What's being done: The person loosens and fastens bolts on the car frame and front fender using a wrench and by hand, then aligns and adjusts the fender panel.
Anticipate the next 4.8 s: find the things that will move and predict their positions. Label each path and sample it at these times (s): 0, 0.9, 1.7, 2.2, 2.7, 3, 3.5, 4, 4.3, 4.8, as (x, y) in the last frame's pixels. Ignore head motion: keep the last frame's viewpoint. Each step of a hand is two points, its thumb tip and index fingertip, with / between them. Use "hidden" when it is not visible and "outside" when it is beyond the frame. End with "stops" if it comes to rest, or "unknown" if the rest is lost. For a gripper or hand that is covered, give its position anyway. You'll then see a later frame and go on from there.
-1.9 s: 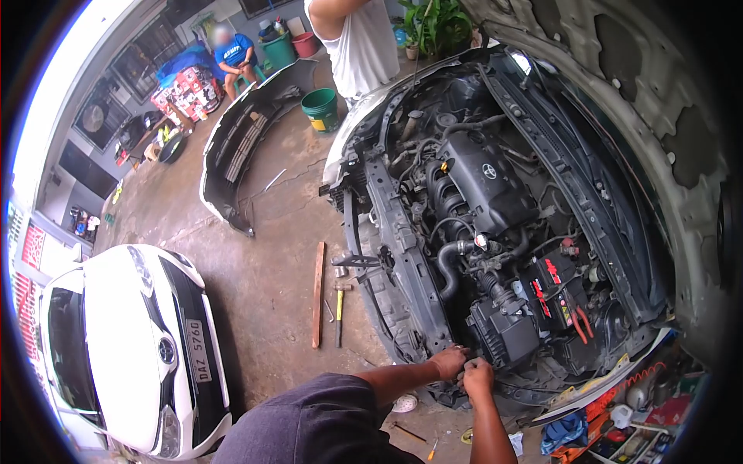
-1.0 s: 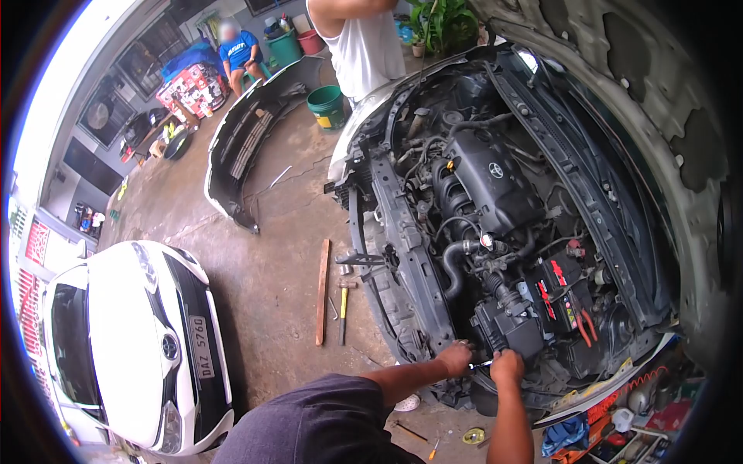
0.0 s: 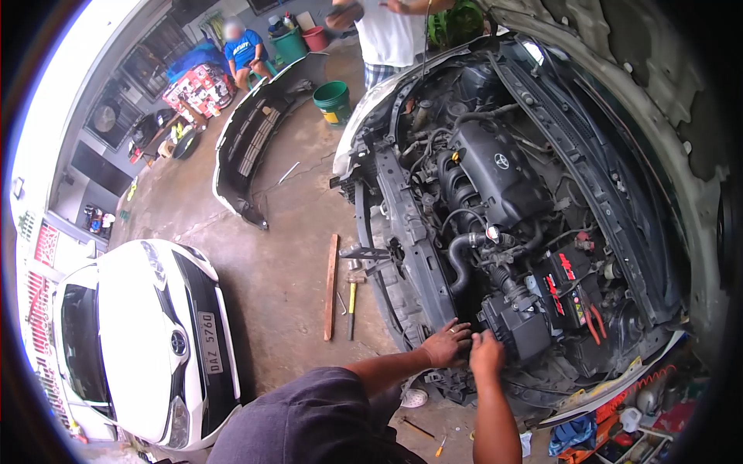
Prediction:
silver wrench: (472, 339) (459, 354) (452, 377) (488, 366) (475, 381) (454, 374) (463, 359) (472, 343) (441, 365) (464, 365)
left hand: (464, 361)/(473, 340) (459, 353)/(479, 341) (458, 328)/(467, 315) (458, 312)/(458, 299) (468, 306)/(468, 287) (467, 307)/(467, 288) (465, 306)/(464, 291) (466, 308)/(465, 294) (453, 362)/(453, 371) (458, 371)/(454, 368)
right hand: (475, 336)/(483, 340) (452, 361)/(462, 359) (456, 382)/(463, 379) (503, 364)/(505, 369) (472, 388)/(482, 388) (449, 383)/(455, 380) (498, 319)/(499, 324) (473, 343)/(476, 343) (433, 377)/(439, 370) (482, 385)/(488, 368)

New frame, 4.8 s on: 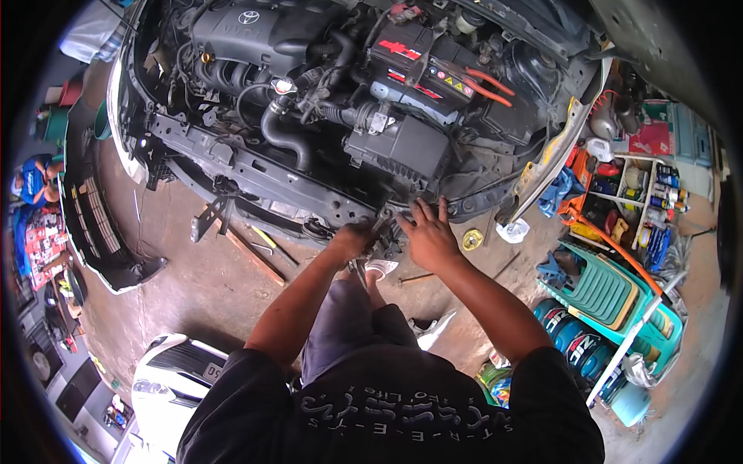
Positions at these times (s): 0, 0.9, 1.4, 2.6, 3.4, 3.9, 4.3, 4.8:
silver wrench: (378, 224) (381, 226) (382, 225) (369, 218) (372, 220) (303, 185) hidden hidden
left hand: (376, 236)/(373, 234) (376, 233)/(380, 236) (381, 232)/(375, 232) (352, 205)/(347, 200) (359, 223)/(362, 217) (293, 194)/(296, 186) (370, 201)/(372, 197) (382, 201)/(380, 193)
right hand: (411, 234)/(401, 211) (407, 231)/(391, 212) (406, 233)/(391, 211) (396, 213)/(391, 195) (382, 202)/(387, 201) (383, 196)/(389, 199) (396, 198)/(389, 185) (405, 204)/(393, 195)

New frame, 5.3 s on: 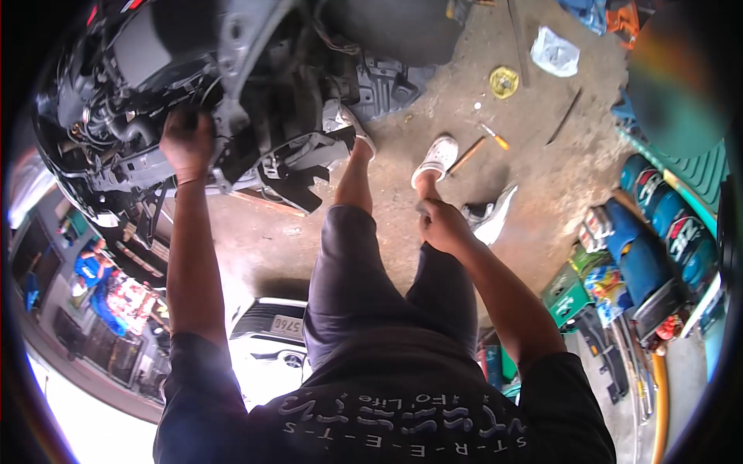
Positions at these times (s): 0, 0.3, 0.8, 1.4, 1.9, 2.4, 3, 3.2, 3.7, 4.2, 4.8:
silver wrench: hidden hidden hidden hidden hidden (154, 127) (209, 239) (193, 206) (232, 141) (228, 147) (209, 138)
left hand: (201, 108)/(196, 105) (192, 114)/(194, 110) (177, 115)/(167, 109) (178, 115)/(174, 109) (178, 92)/(198, 102) (141, 157)/(146, 148) (205, 260)/(211, 235) (195, 225)/(204, 217) (229, 155)/(241, 152) (219, 151)/(228, 145) (206, 153)/(216, 137)
right hand: (423, 221)/(421, 211) (450, 254)/(456, 236) (455, 251)/(461, 234) (451, 247)/(457, 233) (444, 249)/(450, 238) (454, 242)/(461, 235) (298, 202)/(301, 182) (235, 228)/(238, 208) (281, 234)/(289, 213) (199, 175)/(190, 155) (221, 145)/(201, 126)

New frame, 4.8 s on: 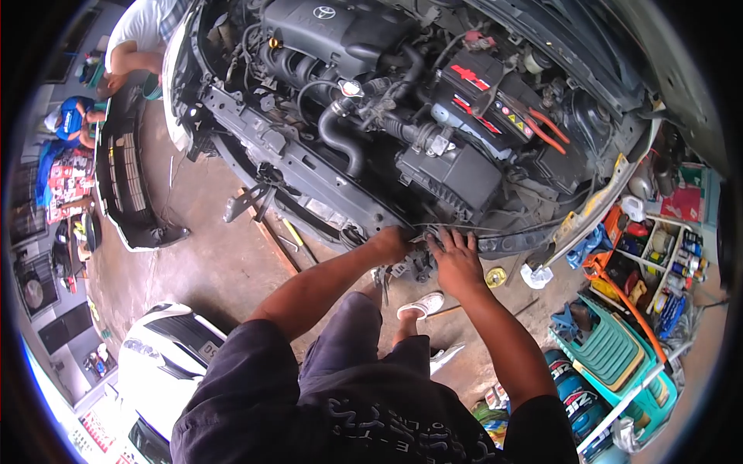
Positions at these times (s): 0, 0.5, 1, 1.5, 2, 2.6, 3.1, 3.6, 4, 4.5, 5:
silver wrench: (417, 237) (416, 236) (405, 314) (477, 353) hidden hidden hidden hidden hidden hidden hidden
left hand: (416, 246)/(413, 237) (415, 248)/(413, 235) (407, 309)/(403, 302) (457, 363)/(464, 347) (539, 302)/(535, 274) (597, 204)/(563, 207) (617, 193)/(592, 187) (597, 171)/(579, 174) (591, 177)/(582, 188) (558, 220)/(540, 219) (559, 219)/(540, 217)
right hand: (442, 260)/(432, 234) (439, 258)/(435, 237) (455, 353)/(461, 342) (517, 348)/(500, 339) (549, 345)/(540, 343) (581, 317)/(573, 318) (582, 312)/(573, 314) (581, 311)/(574, 312) (572, 292)/(563, 293) (571, 253)/(563, 247) (577, 249)/(567, 245)

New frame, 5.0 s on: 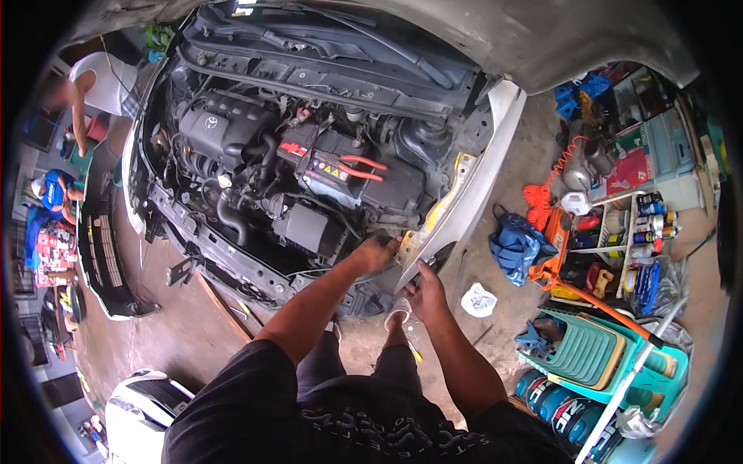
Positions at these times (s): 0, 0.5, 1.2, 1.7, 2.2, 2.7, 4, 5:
left hand: (401, 241)/(393, 244) (400, 242)/(391, 250) (399, 259)/(399, 255) (402, 245)/(396, 251) (399, 245)/(396, 252) (399, 250)/(388, 254) (413, 193)/(418, 177) (447, 199)/(432, 186)
right hand: (420, 262)/(413, 262) (420, 261)/(412, 264) (441, 259)/(424, 241) (451, 229)/(434, 213) (450, 231)/(444, 213) (451, 223)/(427, 209) (443, 226)/(433, 213) (444, 226)/(432, 212)

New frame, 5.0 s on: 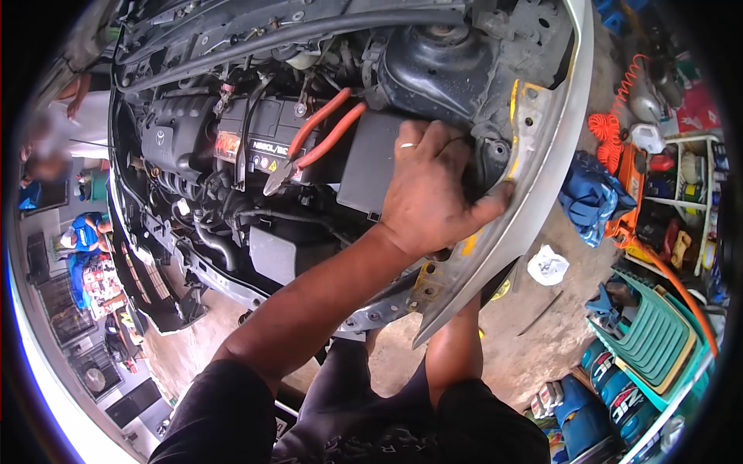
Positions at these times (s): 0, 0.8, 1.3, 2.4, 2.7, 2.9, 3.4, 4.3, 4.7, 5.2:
silver wrench: hidden hidden hidden hidden hidden hidden hidden (277, 399) (300, 451) (329, 412)
small metal bolt: hidden hidden (531, 343) (519, 353) (540, 346) (542, 343) (570, 346) (293, 21) hidden hidden
left hand: (501, 191)/(468, 163) (478, 159)/(459, 132) (375, 337)/(355, 283) (430, 355)/(382, 301) (430, 349)/(377, 294) (431, 347)/(379, 294) (372, 369)/(331, 327) (279, 412)/(291, 411) (302, 450)/(314, 447) (335, 420)/(332, 408)
right hand: (499, 230)/(477, 198) (482, 257)/(457, 246) (513, 349)/(511, 345) (506, 372)/(516, 338) (527, 366)/(538, 332) (535, 366)/(545, 335) (558, 364)/(565, 341) (281, 36)/(299, 7) (281, 1)/(304, 6) (389, 18)/outside

